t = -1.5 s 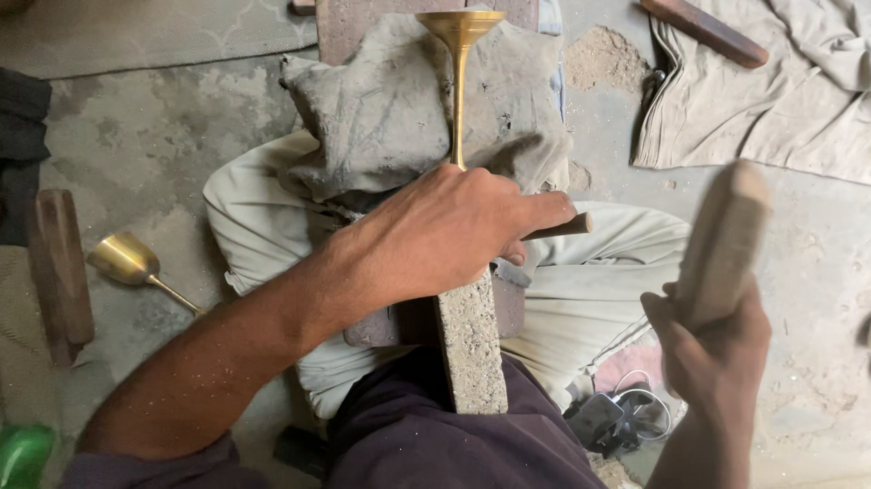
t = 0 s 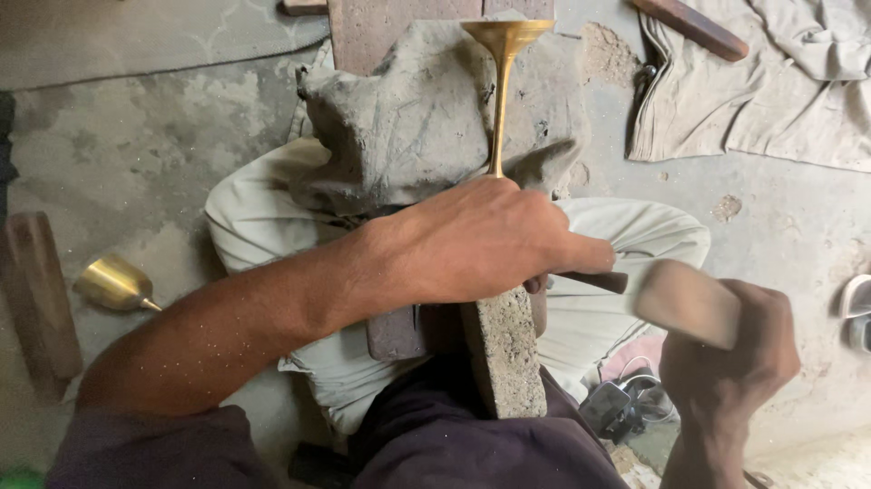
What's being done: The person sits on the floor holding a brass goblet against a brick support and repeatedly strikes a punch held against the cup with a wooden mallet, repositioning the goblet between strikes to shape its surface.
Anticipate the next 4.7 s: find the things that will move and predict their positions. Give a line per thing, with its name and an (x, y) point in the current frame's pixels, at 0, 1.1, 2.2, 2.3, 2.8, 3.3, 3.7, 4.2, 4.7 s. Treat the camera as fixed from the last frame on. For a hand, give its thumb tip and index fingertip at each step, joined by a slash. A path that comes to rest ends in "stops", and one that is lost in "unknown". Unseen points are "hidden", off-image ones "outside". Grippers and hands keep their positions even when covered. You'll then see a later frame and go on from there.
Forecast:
wooden mallet bar: (694, 307) (577, 169) (730, 137) (804, 82) (610, 153) (649, 160) (652, 165) (668, 190) (685, 150)
small metal punch: (588, 278) (428, 232) (512, 194) (504, 188) (458, 223) (488, 219) (500, 210) (477, 199) (470, 207)
left hand: (559, 247)/(598, 255) (446, 259)/(434, 220) (529, 215)/(521, 172) (526, 214)/(513, 170) (499, 230)/(480, 219) (513, 231)/(498, 188) (524, 228)/(501, 200) (517, 235)/(501, 206) (500, 226)/(478, 195)
right hand: (685, 299)/(716, 292) (525, 222)/(534, 176) (781, 212)/(834, 118) (776, 200)/(854, 98) (738, 131)/(711, 47) (809, 153)/(746, 97) (800, 178)/(767, 103) (795, 193)/(766, 143) (788, 138)/(803, 79)

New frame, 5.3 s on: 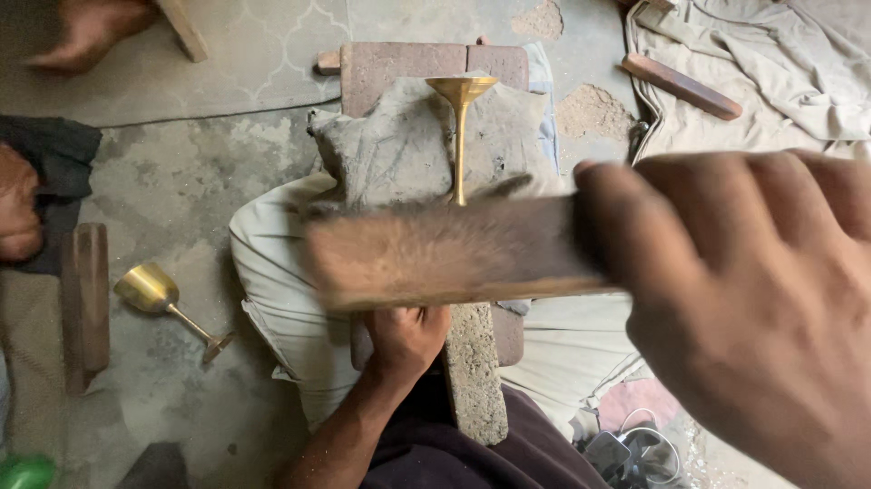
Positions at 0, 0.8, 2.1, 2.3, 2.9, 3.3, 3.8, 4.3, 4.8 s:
wooden mallet bar: (510, 250) (557, 297) (606, 234) (625, 263) (621, 354) (656, 338) (714, 278) (666, 218) (588, 211)
small metal punch: hidden hidden hidden (497, 251) (532, 308) (539, 279) (532, 270) (462, 239) (498, 248)
left hand: (441, 277)/(432, 264) (442, 289)/(426, 267) (479, 278)/(486, 239) (493, 276)/(508, 239) (497, 289)/(524, 294) (506, 278)/(544, 263) (496, 276)/(524, 259) (484, 263)/(473, 226) (482, 270)/(473, 239)
right hand: (636, 233)/(612, 172) (666, 285)/(619, 229) (682, 237)/(661, 189) (650, 269)/(658, 237) (579, 353)/(605, 333) (592, 359)/(628, 329) (636, 308)/(661, 282) (705, 232)/(716, 206) (678, 192)/(655, 157)

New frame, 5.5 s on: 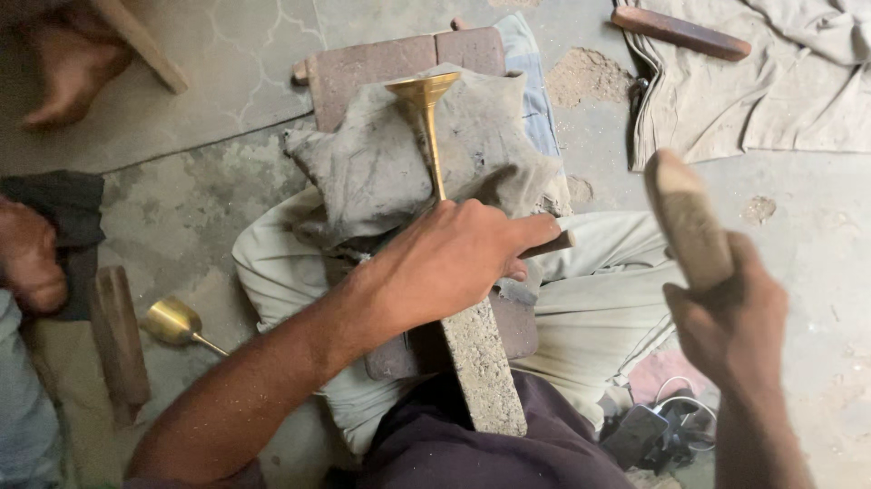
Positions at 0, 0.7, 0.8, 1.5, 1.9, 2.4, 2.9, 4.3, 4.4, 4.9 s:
wooden mallet bar: (690, 228) (679, 289) (644, 300) (638, 162) (681, 156) (684, 309) (705, 281) (604, 228) (619, 216) (596, 225)
small metal punch: (544, 244) (532, 267) (522, 255) (434, 259) (469, 253) (538, 282) (491, 238) hidden hidden hidden
left hand: (519, 264)/(536, 235) (492, 271)/(529, 258) (492, 263)/(528, 249) (461, 274)/(444, 253) (485, 278)/(476, 240) (508, 292)/(542, 268) (493, 247)/(508, 226) (489, 283)/(483, 254) (489, 280)/(476, 240) (484, 286)/(480, 233)
right hand: (673, 283)/(702, 235) (608, 326)/(641, 293) (621, 322)/(655, 291) (671, 200)/(707, 147) (730, 209)/(700, 175) (704, 321)/(721, 294) (748, 335)/(753, 294) (722, 229)/(664, 196) (735, 238)/(680, 197) (709, 217)/(667, 177)

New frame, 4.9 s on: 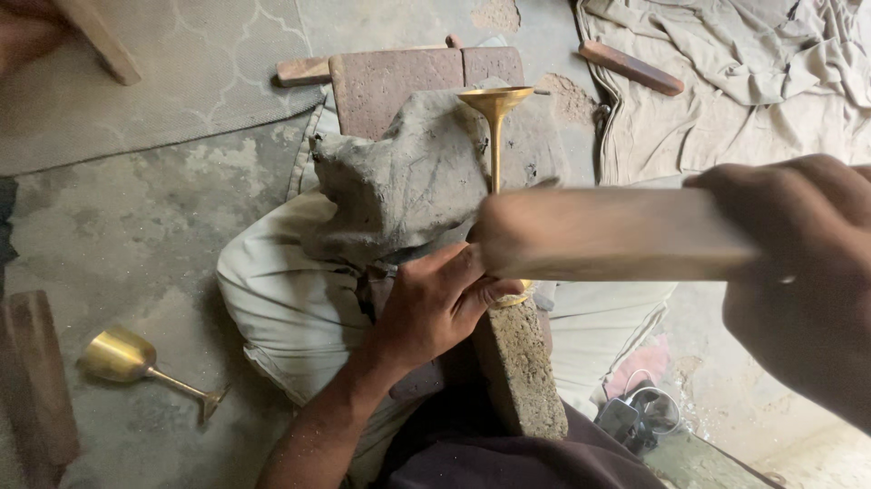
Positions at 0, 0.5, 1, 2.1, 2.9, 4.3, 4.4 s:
wooden mallet bar: (633, 235) (662, 280) (677, 185) (517, 188) (523, 239) (539, 230) (522, 187)
small metal punch: hidden (435, 238) (504, 247) (467, 274) hidden hidden (465, 268)
left hand: (517, 295)/(515, 243) (460, 245)/(451, 234) (520, 275)/(506, 237) (480, 291)/(480, 260) (482, 296)/(484, 268) (480, 293)/(486, 251) (479, 290)/(480, 257)
right hand: (736, 226)/(705, 193) (737, 292)/(743, 250) (662, 256)/(690, 221) (588, 235)/(578, 199) (579, 236)/(579, 210) (597, 230)/(594, 207) (598, 242)/(594, 213)

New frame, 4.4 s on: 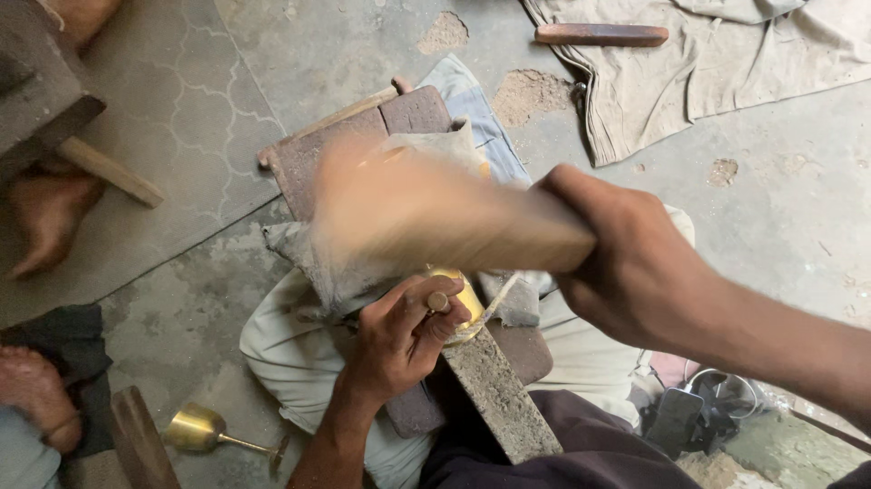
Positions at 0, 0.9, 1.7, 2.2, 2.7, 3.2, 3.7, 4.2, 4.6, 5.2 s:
wooden mallet bar: (470, 215) (463, 263) (437, 242) (449, 165) (456, 144) (502, 243) (503, 200) (539, 284) (526, 278) (548, 277)
small metal punch: (438, 303) hidden (439, 307) (437, 306) (436, 303) (395, 304) (428, 313) hidden hidden hidden
left hand: (458, 320)/(450, 289) (457, 321)/(454, 300) (460, 319)/(450, 299) (456, 322)/(446, 296) (453, 323)/(446, 293) (424, 307)/(418, 299) (457, 320)/(440, 301) (456, 331)/(444, 314) (454, 331)/(440, 310) (466, 328)/(446, 307)
right hand: (561, 248)/(547, 221) (576, 284)/(558, 241) (563, 259)/(541, 215) (566, 260)/(536, 209) (550, 257)/(531, 194) (618, 239)/(607, 196) (624, 281)/(618, 187) (647, 235)/(584, 193) (646, 239)/(596, 191) (657, 222)/(595, 180)

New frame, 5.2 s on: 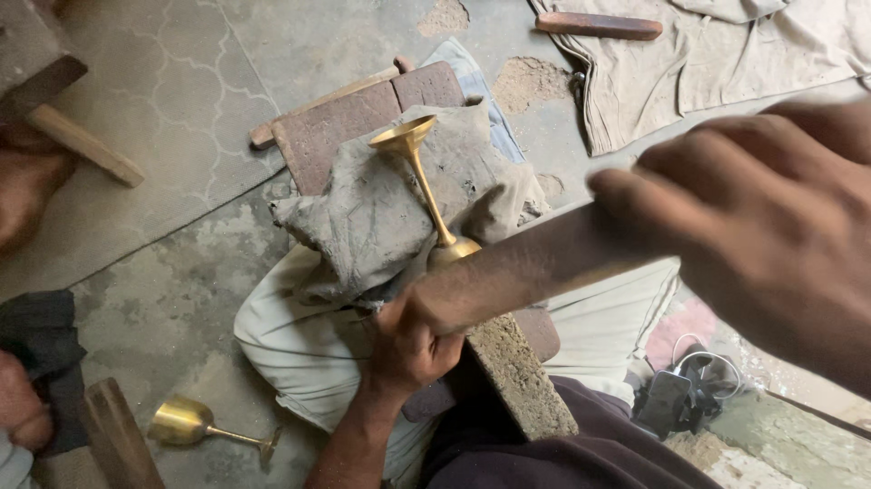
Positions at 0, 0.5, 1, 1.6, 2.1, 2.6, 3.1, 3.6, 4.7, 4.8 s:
wooden mallet bar: (565, 255) (574, 250) (574, 301) (590, 274) (737, 197) (730, 156) (561, 96) (558, 156) (574, 139) (622, 43)
small metal punch: hidden hidden hidden hidden (341, 329) (424, 263) (458, 232) (462, 244) stops
left hand: (471, 312)/(452, 290) (473, 312)/(459, 278) (472, 332)/(455, 292) (479, 312)/(464, 295) (369, 326)/(355, 317) (457, 272)/(436, 259) (484, 250)/(451, 218) (487, 255)/(456, 237) (490, 262)/(462, 231) (487, 260)/(459, 229)
right hand: (675, 199)/(616, 157) (687, 216)/(633, 181) (696, 257)/(649, 215) (677, 251)/(653, 215) (672, 263)/(700, 248) (683, 243)/(733, 194) (647, 132)/(634, 79) (652, 119)/(607, 104) (663, 112)/(631, 68) (667, 116)/(646, 47)

